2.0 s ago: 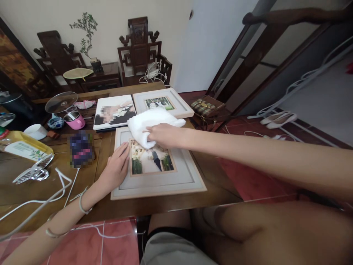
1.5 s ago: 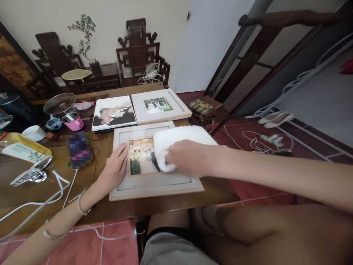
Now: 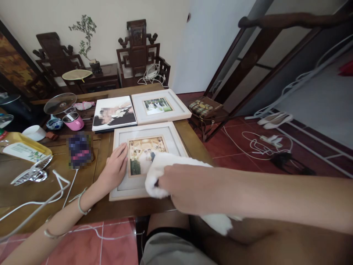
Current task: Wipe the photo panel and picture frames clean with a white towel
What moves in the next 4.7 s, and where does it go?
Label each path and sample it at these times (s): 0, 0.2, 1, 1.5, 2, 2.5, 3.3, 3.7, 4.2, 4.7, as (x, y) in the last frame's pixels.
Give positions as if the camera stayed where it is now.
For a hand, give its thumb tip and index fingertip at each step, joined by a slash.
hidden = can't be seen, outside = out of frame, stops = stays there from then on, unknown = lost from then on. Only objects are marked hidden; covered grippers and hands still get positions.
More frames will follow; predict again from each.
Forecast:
white towel: hidden (167, 140) (159, 181) (151, 129) (144, 177) (138, 121) (145, 142) (134, 138) (145, 168) (145, 151)
left hand: (127, 158)/(130, 146) (125, 158)/(129, 146) (123, 159)/(127, 147) (122, 158)/(127, 147) (119, 159)/(124, 147) (119, 159)/(124, 148) (118, 159)/(123, 148) (118, 156)/(117, 139) (121, 157)/(122, 143) (121, 161)/(124, 149)

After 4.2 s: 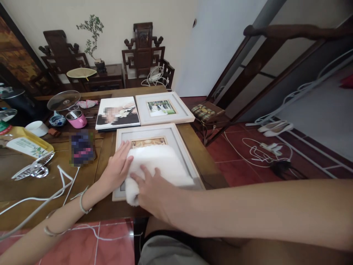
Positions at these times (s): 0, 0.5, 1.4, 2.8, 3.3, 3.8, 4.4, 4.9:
white towel: (156, 169) (155, 151) (155, 125) hidden (154, 178) (178, 169) (155, 139) (172, 144)
left hand: (131, 156)/(131, 142) (130, 160)/(133, 148) (126, 158)/(129, 146) (122, 160)/(131, 146) (125, 159)/(133, 145) (121, 161)/(131, 145) stops

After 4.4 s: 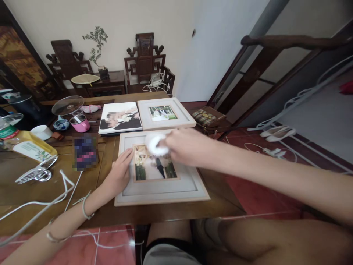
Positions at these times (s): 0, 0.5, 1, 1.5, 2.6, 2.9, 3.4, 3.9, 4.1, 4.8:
white towel: (159, 145) (175, 150) (172, 148) (164, 168) (156, 187) (157, 158) (154, 149) (154, 174) (163, 156) (142, 134)
left hand: (125, 166)/(135, 150) (126, 166)/(136, 150) (125, 167)/(136, 151) (124, 168)/(135, 152) (124, 168)/(133, 152) (123, 168)/(132, 152) (131, 159)/(130, 144) (133, 163)/(133, 151) (131, 162)/(135, 154) (134, 163)/(138, 155)
right hand: (172, 149)/(165, 152) (177, 170)/(171, 173) (172, 165)/(161, 164) (170, 193)/(162, 198) (169, 222)/(158, 227) (159, 178)/(150, 180) (147, 173)/(137, 168) (165, 197)/(159, 209) (168, 141)/(158, 154) (146, 151)/(137, 150)

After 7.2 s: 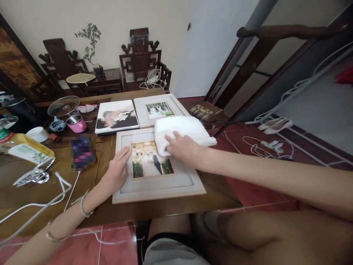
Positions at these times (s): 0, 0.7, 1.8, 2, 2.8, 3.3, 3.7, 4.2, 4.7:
white towel: (179, 132) (156, 176) (150, 141) (144, 122) (149, 173) (149, 118) (150, 152) (158, 154) (160, 146)
left hand: (123, 165)/(133, 149) (128, 161)/(134, 149) (120, 164)/(128, 151) (122, 161)/(129, 150) (128, 161)/(127, 146) (130, 162)/(132, 149) (126, 162)/(129, 150) (129, 163)/(133, 151) (129, 160)/(134, 150)
right hand: (175, 148)/(170, 151) (152, 213)/(147, 211) (151, 152)/(146, 153) (141, 138)/(136, 137) (149, 207)/(140, 206) (151, 134)/(141, 134) (150, 174)/(143, 175) (162, 174)/(154, 178) (164, 164)/(157, 168)

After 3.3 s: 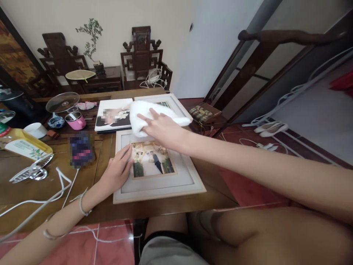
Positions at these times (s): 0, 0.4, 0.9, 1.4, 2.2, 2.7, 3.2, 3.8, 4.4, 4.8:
white towel: (152, 117) (153, 151) (160, 153) (162, 145) (167, 129) (168, 134) (170, 132) (172, 130) (176, 136) (179, 155)
left hand: (132, 160)/(134, 148) (128, 160)/(131, 148) (131, 161)/(135, 149) (131, 159)/(136, 148) (132, 158)/(135, 149) (133, 159)/(137, 153) (127, 159)/(133, 148) (124, 160)/(135, 152) (122, 163)/(134, 150) (121, 163)/(134, 149)
right hand: (154, 133)/(144, 132) (153, 172)/(145, 174) (164, 173)/(156, 177) (166, 163)/(159, 167) (173, 143)/(163, 146) (175, 149)/(168, 153) unknown

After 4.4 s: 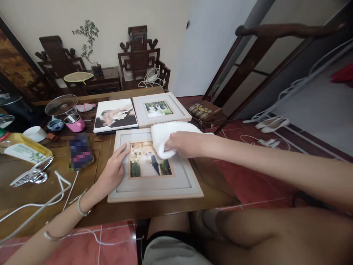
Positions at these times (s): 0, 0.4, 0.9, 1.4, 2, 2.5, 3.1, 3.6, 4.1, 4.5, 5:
white towel: (173, 135) (176, 154) (173, 134) (175, 133) (178, 133) (177, 166) (171, 138) (168, 150) (165, 165) (161, 167) (146, 125)
right hand: (181, 148)/(170, 155) (187, 167)/(174, 174) (179, 147)/(173, 155) unknown

